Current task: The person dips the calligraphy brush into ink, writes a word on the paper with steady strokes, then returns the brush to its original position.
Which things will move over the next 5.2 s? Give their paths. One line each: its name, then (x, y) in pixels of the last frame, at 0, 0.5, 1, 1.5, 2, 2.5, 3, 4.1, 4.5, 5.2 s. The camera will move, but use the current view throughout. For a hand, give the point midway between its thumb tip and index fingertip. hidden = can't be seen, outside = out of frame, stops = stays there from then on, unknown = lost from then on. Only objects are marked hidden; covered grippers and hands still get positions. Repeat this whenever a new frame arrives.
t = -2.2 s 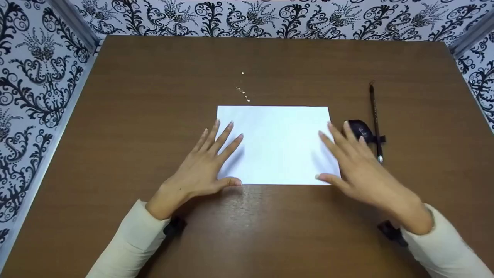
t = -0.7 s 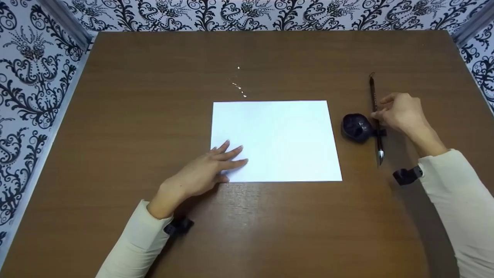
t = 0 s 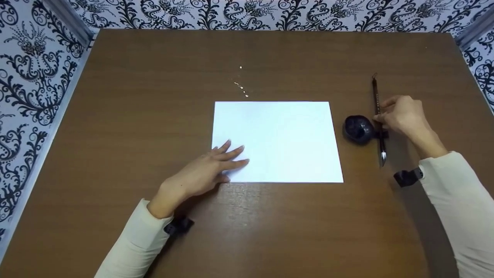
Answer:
dark calligraphy brush: (379, 120) (387, 113) (410, 73) (405, 86) (408, 86) (395, 61) (330, 49) (254, 67) (252, 72) (248, 74)
right hand: (379, 114) (387, 106) (409, 75) (403, 88) (405, 89) (388, 63) (322, 56) (254, 72) (251, 77) (247, 80)

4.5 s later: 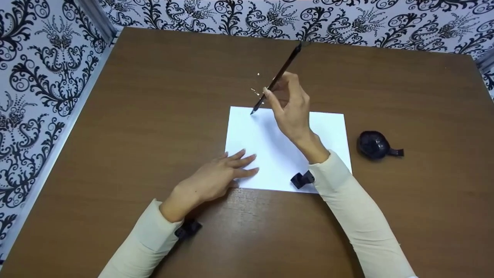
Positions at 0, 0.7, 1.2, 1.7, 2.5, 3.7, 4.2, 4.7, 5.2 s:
dark calligraphy brush: (274, 82) (270, 84) (267, 86) (263, 88) (268, 85) (271, 86) (269, 86) (267, 87) (266, 88)
right hand: (271, 87) (267, 89) (263, 92) (259, 95) (263, 92) (267, 89) (266, 91) (264, 93) (263, 95)

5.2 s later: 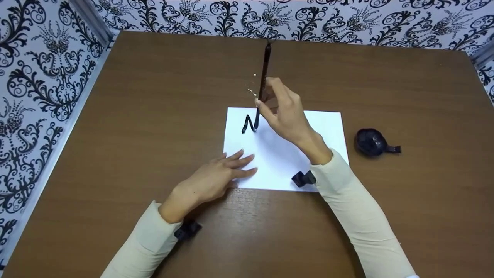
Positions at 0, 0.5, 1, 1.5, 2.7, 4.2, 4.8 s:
dark calligraphy brush: (262, 88) (261, 89) (264, 87) (265, 86) (266, 86) (279, 83) (281, 82)
right hand: (259, 95) (259, 95) (261, 93) (261, 92) (262, 91) (276, 86) (280, 85)

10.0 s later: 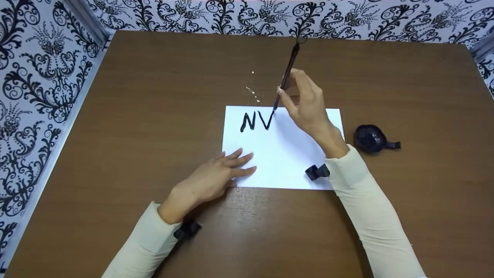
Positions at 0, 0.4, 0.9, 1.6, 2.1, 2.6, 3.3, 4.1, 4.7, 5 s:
dark calligraphy brush: (285, 80) (287, 78) (302, 80) (299, 82) (298, 82) (296, 83) (293, 85) (291, 87) (318, 81) (313, 82)
right hand: (282, 84) (285, 81) (298, 84) (296, 85) (294, 86) (293, 87) (290, 91) (289, 93) (313, 85) (309, 87)

